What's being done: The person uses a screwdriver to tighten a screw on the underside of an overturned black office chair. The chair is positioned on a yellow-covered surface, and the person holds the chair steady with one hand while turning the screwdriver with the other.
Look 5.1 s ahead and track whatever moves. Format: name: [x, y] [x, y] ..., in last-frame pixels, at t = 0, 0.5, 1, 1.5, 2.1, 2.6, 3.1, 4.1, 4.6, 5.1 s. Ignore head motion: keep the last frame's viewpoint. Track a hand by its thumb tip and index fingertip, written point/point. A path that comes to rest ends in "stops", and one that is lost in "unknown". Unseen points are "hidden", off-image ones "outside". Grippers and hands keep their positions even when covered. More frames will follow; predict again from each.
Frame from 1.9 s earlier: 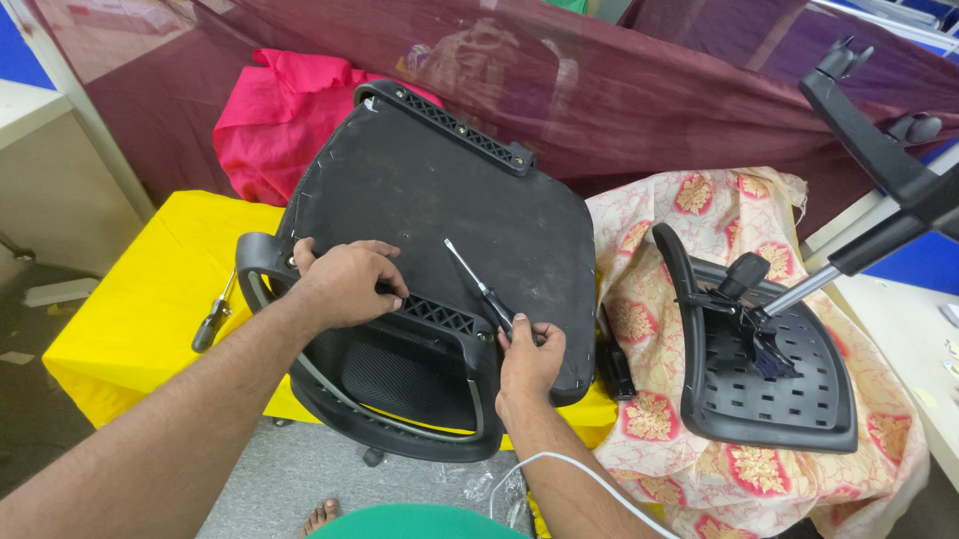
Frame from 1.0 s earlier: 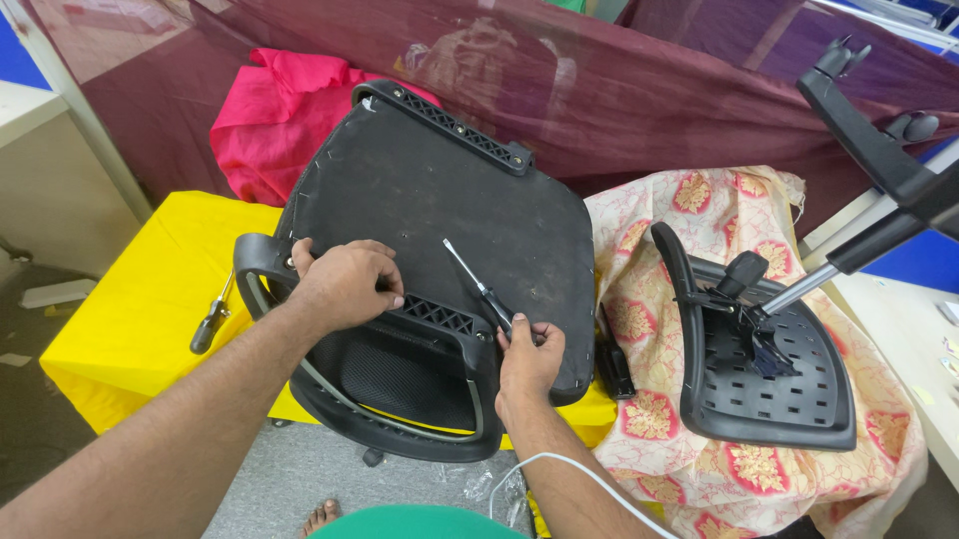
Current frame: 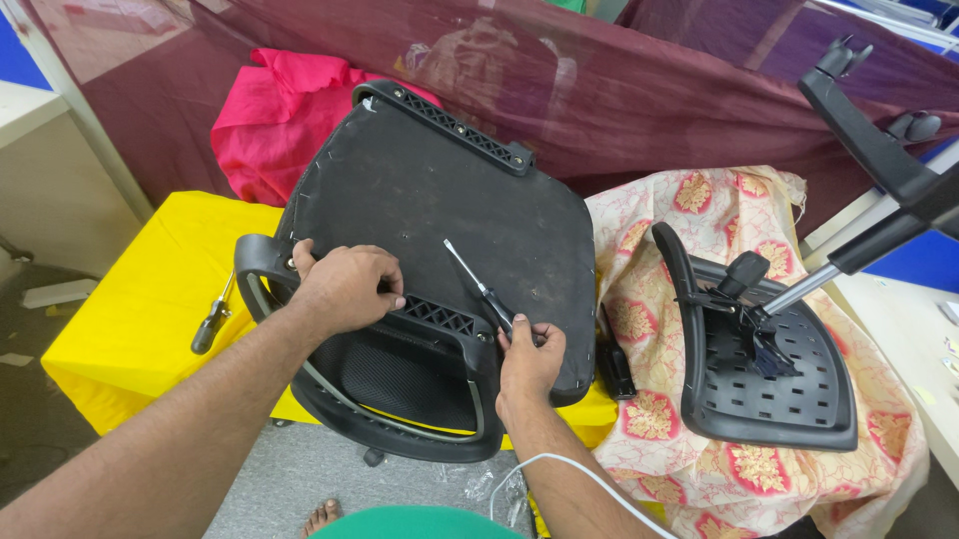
large black-handled screwdriver: [487, 295] [486, 296] [486, 296] [486, 295] [487, 296] [487, 295] [487, 296] [465, 272] [419, 262] [431, 247]
left hand: [396, 306]/[392, 302] [393, 307]/[402, 304] [396, 306]/[394, 302] [403, 309]/[392, 297] [389, 308]/[396, 304] [394, 307]/[391, 302] [402, 302]/[392, 298] [393, 263]/[388, 262] [398, 272]/[396, 266] [398, 274]/[397, 263]
right hand: [520, 316]/[528, 324] [520, 317]/[529, 326] [521, 318]/[529, 326] [521, 317]/[529, 325] [520, 316]/[528, 325] [521, 316]/[529, 325] [520, 317]/[528, 325] [473, 301]/[490, 284] [420, 295]/[441, 270] [426, 276]/[449, 261]

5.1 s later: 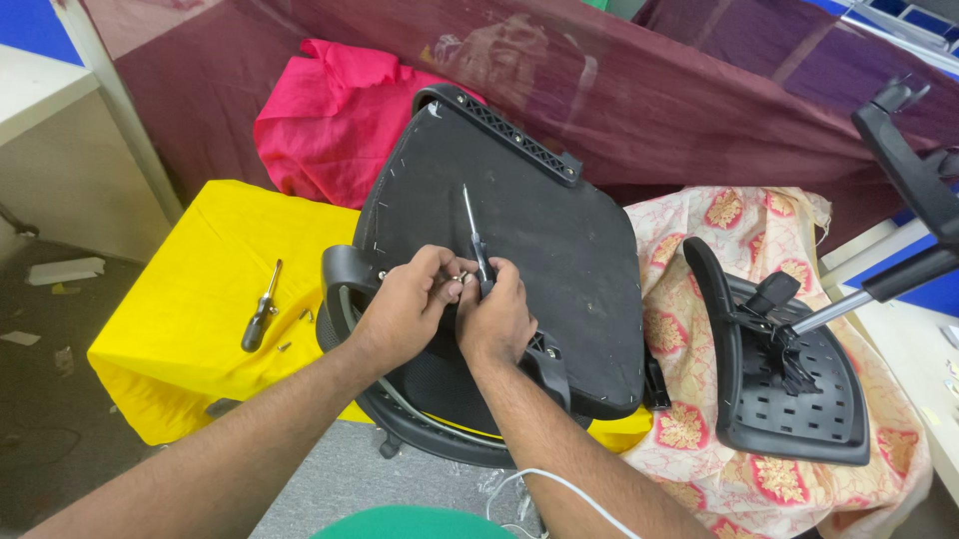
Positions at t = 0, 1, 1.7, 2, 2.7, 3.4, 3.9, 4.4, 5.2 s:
large black-handled screwdriver: [478, 249] [484, 237] [493, 234] [502, 237] [502, 236] [498, 243] [490, 244] [476, 217] [453, 208]
silver armrest screw: [458, 279] hidden [289, 328] [297, 324] hidden hidden hidden hidden hidden
silver armrest screw: [382, 275] [382, 275] [382, 275] [382, 275] [382, 275] [382, 275] [382, 275] [382, 275] [407, 271]
left hand: [455, 284]/[454, 271] [268, 335]/[275, 325] [292, 332]/[291, 325] [297, 330]/[292, 321] [387, 265]/[393, 259] [396, 274]/[402, 256] [388, 236]/[394, 224] [384, 232]/[393, 215] [382, 227]/[392, 227]
right hand: [471, 280]/[494, 265] [480, 270]/[504, 256] [488, 271]/[515, 256] [498, 278]/[524, 263] [497, 276]/[522, 261] [493, 278]/[518, 265] [493, 277]/[514, 261] [483, 187]/[530, 150] [444, 165]/[501, 124]

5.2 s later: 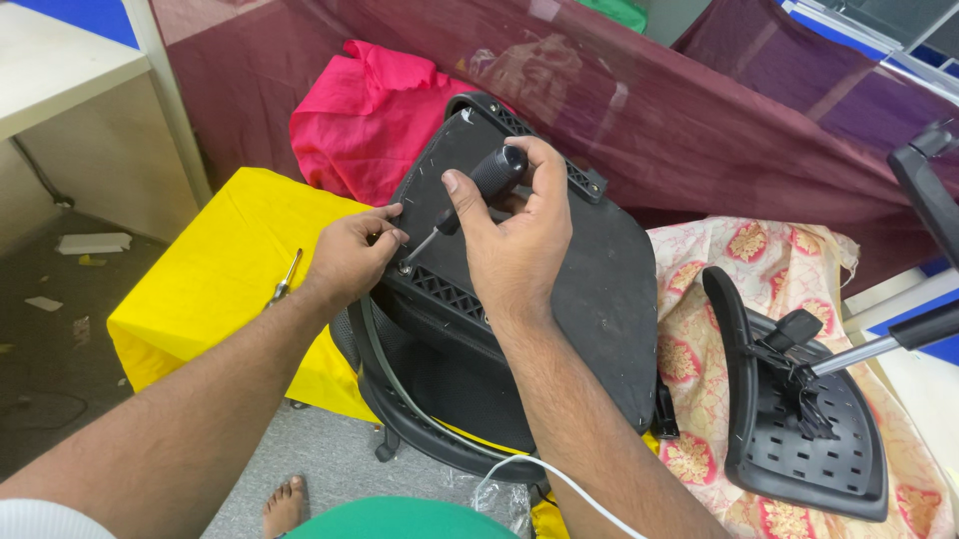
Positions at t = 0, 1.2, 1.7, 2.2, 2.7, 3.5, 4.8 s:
right hand: [449, 176]/[504, 143] [438, 172]/[488, 120] [446, 176]/[504, 132] [440, 157]/[496, 119] [438, 158]/[495, 116] [446, 160]/[491, 142] [470, 160]/[510, 135]

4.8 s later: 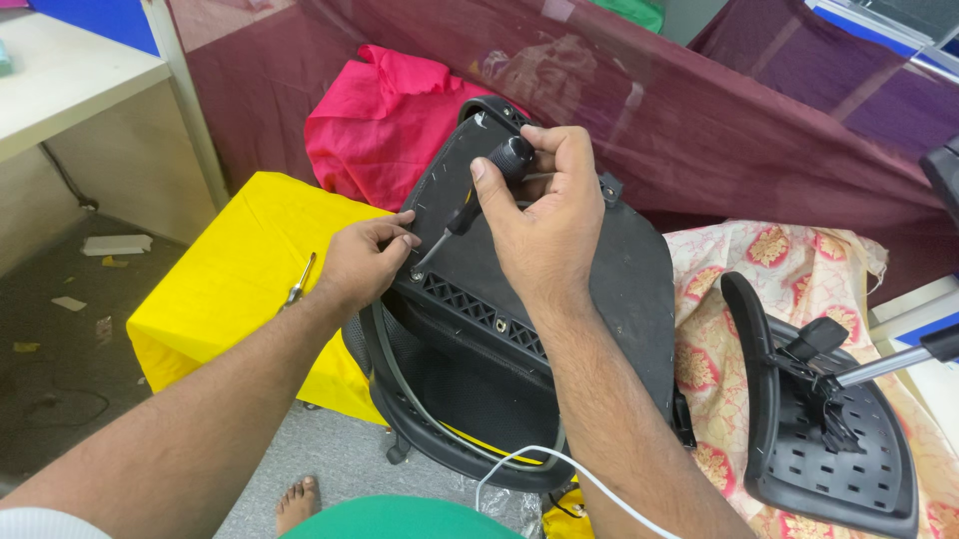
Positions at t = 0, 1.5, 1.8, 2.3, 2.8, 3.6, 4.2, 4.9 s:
silver armrest screw: [417, 274] [419, 274] [409, 273] [394, 272] stops
right hand: [480, 163]/[521, 138] [473, 175]/[507, 145] [485, 177]/[523, 156] [479, 163]/[508, 172] [462, 179]/[507, 187] [456, 175]/[482, 167] [457, 175]/[482, 170] [462, 190]/[482, 174]

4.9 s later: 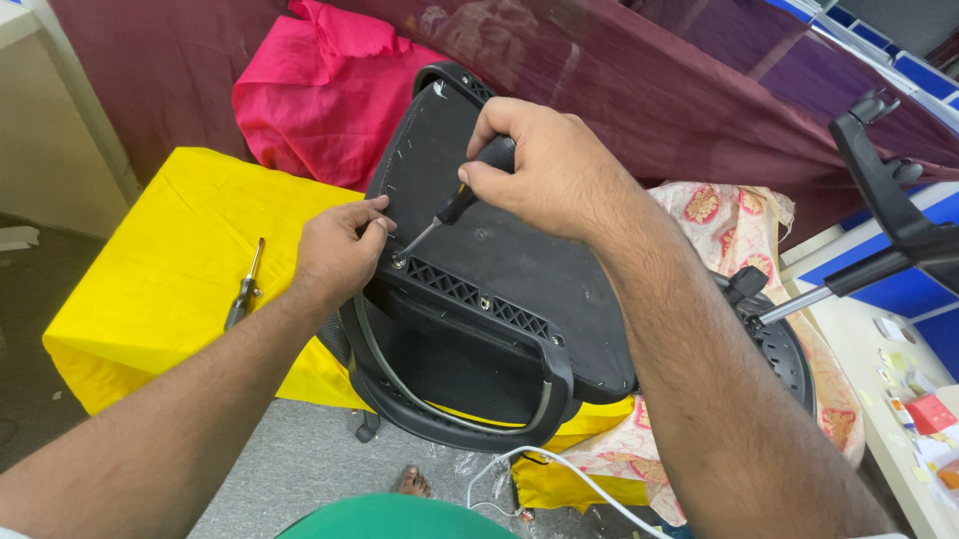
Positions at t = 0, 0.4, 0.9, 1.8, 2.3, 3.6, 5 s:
right hand: [468, 178]/[483, 160] [474, 192]/[477, 171] [489, 210]/[474, 179] [464, 196]/[457, 179] [449, 177]/[453, 128] [457, 167]/[484, 157] [459, 181]/[484, 165]

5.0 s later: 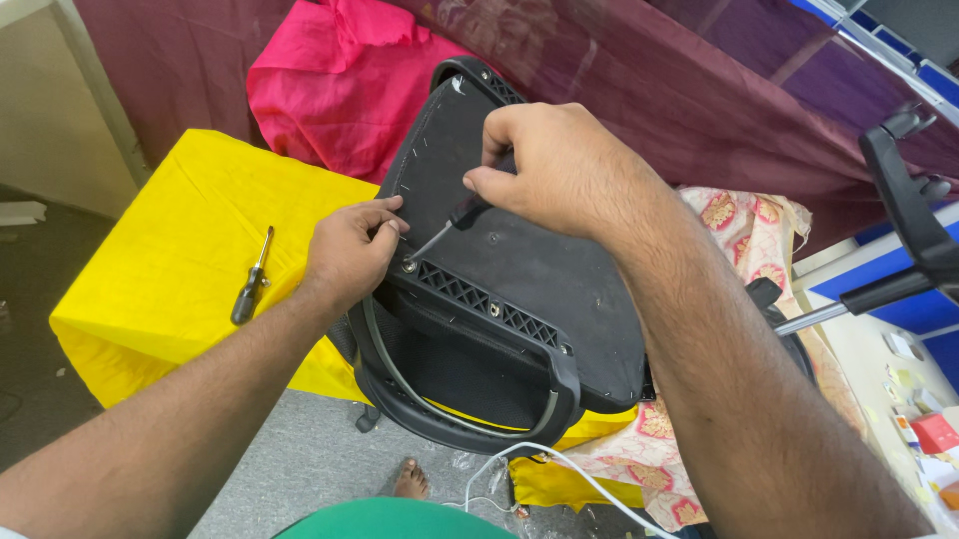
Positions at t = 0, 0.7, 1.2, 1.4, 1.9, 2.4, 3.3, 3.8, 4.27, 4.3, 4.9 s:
large black-handled screwdriver: [466, 214] [475, 229] [476, 220] [483, 215] [481, 209] [478, 215] [460, 214] [481, 217] [465, 208] [465, 207] [489, 235]
right hand: [473, 185]/[499, 169] [517, 228]/[497, 214] [499, 219]/[504, 171] [510, 217]/[511, 174] [505, 178]/[515, 168] [493, 177]/[519, 176] [485, 212]/[472, 183] [496, 193]/[525, 174] [490, 209]/[482, 171] [489, 210]/[479, 170] [520, 246]/[514, 208]

